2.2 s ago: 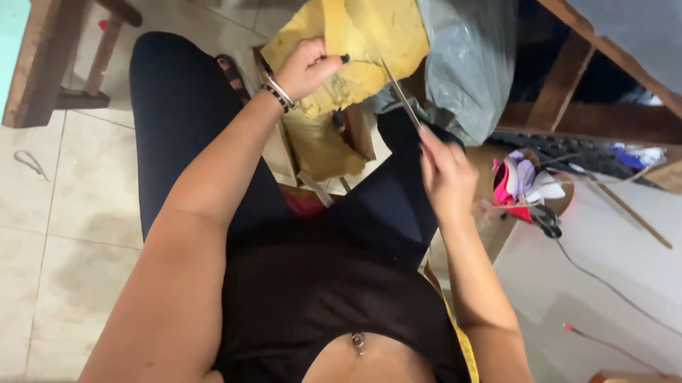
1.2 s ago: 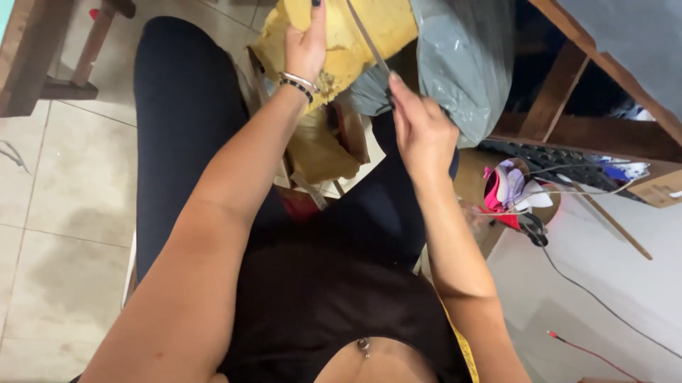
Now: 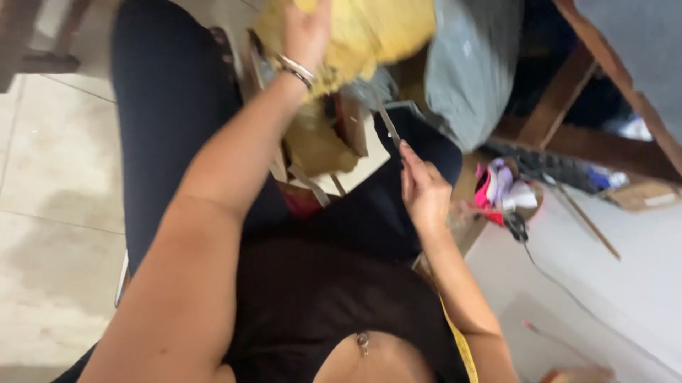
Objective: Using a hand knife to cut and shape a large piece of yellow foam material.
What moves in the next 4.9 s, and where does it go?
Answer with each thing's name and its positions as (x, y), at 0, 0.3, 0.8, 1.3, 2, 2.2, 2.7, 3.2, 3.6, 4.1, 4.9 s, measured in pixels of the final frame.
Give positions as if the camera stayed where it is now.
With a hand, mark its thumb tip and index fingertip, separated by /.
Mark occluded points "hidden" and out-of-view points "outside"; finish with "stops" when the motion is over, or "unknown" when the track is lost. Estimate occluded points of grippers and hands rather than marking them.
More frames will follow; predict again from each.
large yellow foam sheet: (357, 32) (349, 36) (332, 35) (362, 43) (343, 35) (312, 35) (341, 45) (324, 48) (329, 48) (343, 45) (350, 43)
long-bladed knife: (388, 122) (380, 55) (320, 11) (373, 57) (369, 75) (351, 102) (393, 78) (341, 39) (353, 41) (380, 98) (346, 60)
left hand: outside/(332, 16) (315, 5)/(318, 50) (323, 32)/(323, 43) (340, 31)/(323, 49) (325, 9)/(301, 32) (376, 10)/(317, 7) (318, 22)/(318, 30) (311, 20)/(309, 14) (315, 19)/(312, 21) (312, 34)/(310, 25) (308, 43)/(306, 41)
right hand: (410, 169)/(407, 150) (412, 123)/(402, 91) (352, 43)/(333, 11) (398, 97)/(385, 78) (382, 115)/(379, 94) (349, 116)/(354, 101) (400, 122)/(398, 102) (365, 72)/(351, 48) (371, 73)/(364, 54) (395, 134)/(388, 114) (374, 111)/(363, 88)

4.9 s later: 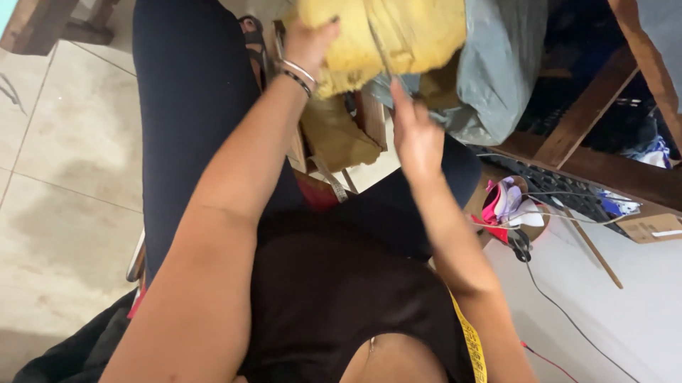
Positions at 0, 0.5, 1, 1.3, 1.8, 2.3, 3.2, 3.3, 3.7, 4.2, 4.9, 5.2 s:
large yellow foam sheet: (384, 37) (389, 38) (395, 36) (389, 47) (382, 48) (378, 45) (375, 37) (373, 39) (380, 43) (387, 45) (360, 53) (352, 47)
long-bladed knife: (382, 53) (399, 86) (355, 101) (387, 102) (377, 58) (360, 37) (341, 20) (348, 29) (385, 143) (357, 99) (387, 77) (383, 60)
left hand: (343, 34)/(340, 32) (346, 41)/(343, 29) (379, 28)/outside (363, 33)/outside (355, 40)/(330, 48) (341, 39)/(321, 40) (327, 45)/(325, 34) (324, 42)/(323, 35) (315, 33)/(315, 26) (375, 61)/(379, 52) (321, 69)/(330, 62) (339, 60)/(331, 43)
right hand: (403, 107)/(396, 83) (420, 137)/(418, 115) (365, 120)/(362, 100) (403, 142)/(394, 113) (401, 99)/(396, 75) (386, 87)/(369, 51) (365, 53)/(349, 18) (378, 68)/(355, 33) (396, 174)/(393, 154) (370, 144)/(361, 108) (404, 127)/(403, 102) (391, 108)/(390, 80)

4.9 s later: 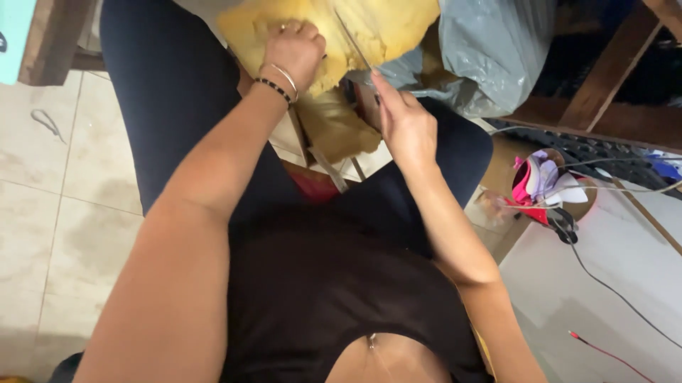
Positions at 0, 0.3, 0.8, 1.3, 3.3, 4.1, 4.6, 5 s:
large yellow foam sheet: (341, 34) (329, 29) (324, 38) hidden (347, 35) (338, 35) (337, 42) (342, 29)
long-bladed knife: (358, 51) (348, 33) (333, 28) (357, 64) hidden (331, 29) (324, 27) (313, 27)
left hand: (304, 56)/(313, 48) (318, 44)/(309, 28) (313, 47)/(313, 20) unknown
right hand: (385, 102)/(378, 75) (366, 83)/(358, 53) (363, 76)/(340, 37) (391, 123)/(375, 91) unknown

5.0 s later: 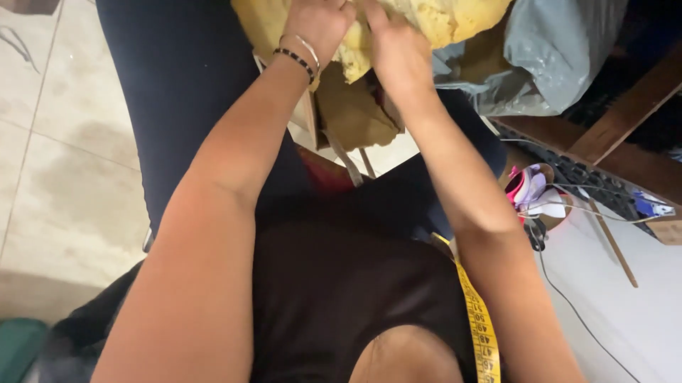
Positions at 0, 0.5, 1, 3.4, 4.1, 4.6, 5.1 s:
large yellow foam sheet: (389, 16) (379, 17) (363, 22) hidden (385, 38) (397, 47) (398, 51)
long-bladed knife: (366, 16) (349, 12) (350, 30) (362, 41) (363, 38) (388, 67) (366, 70)
left hand: (332, 23)/(339, 26) (321, 31)/(336, 28) (317, 38)/(328, 18) unknown
right hand: (385, 41)/outside (384, 60)/(363, 24) (390, 90)/(365, 49) (397, 96)/(374, 52) (394, 91)/(372, 47) (408, 122)/(403, 92) (380, 121)/(369, 86)

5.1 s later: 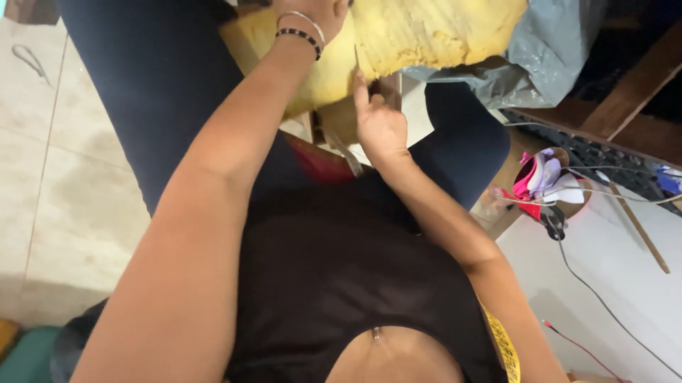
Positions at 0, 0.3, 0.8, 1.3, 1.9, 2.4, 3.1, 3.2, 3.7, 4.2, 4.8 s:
large yellow foam sheet: (389, 37) (393, 37) (405, 32) (397, 40) (393, 47) (398, 45) (409, 31) (419, 32) (401, 37) (401, 27) (399, 49)
long-bladed knife: (357, 59) (366, 59) (328, 11) (346, 31) (367, 76) (354, 95) (328, 17) (320, 16) (346, 58) (338, 26) (356, 69)
left hand: (351, 7)/(317, 2) (337, 27)/(313, 38) (333, 47)/(326, 40) (327, 38)/(320, 19) (316, 32)/(303, 25) (341, 42)/(314, 34) (327, 42)/(312, 30) (329, 47)/(320, 39) (316, 31)/(306, 12) (314, 30)/(305, 25) (305, 25)/(305, 21)
right hand: (376, 110)/(361, 75) (389, 106)/(380, 77) (365, 43)/(337, 13) (375, 62)/(350, 34) (409, 135)/(382, 100) (385, 139)/(360, 107) (368, 56)/(346, 31) (346, 42)/(333, 32) (391, 103)/(361, 72) (370, 73)/(355, 48) (392, 123)/(370, 86)

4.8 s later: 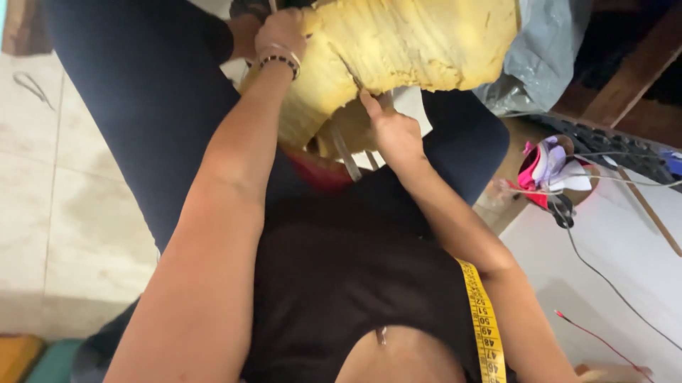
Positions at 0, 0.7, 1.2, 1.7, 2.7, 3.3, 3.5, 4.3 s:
large yellow foam sheet: (394, 48) (394, 39) (418, 18) outside (501, 14) stops
long-bladed knife: (351, 72) (345, 43) hidden hidden (440, 74) (389, 98) (364, 100) (394, 65)
small yellow foam piece: hidden hidden (331, 106) (328, 94) (389, 104) (360, 121) (359, 119) (357, 82)
left hand: (298, 29)/(298, 25) (310, 37)/(304, 19) (333, 49)/(318, 65) (315, 90)/(301, 98) (366, 47)/(362, 49) (336, 63)/(329, 21) (333, 55)/(322, 12) (341, 65)/(326, 31)
right hand: (389, 125)/(365, 88) (380, 92)/(368, 64) (358, 8)/outside outside (440, 105)/(433, 96) (399, 133)/(394, 125) (383, 134)/(375, 126) (395, 95)/(391, 86)

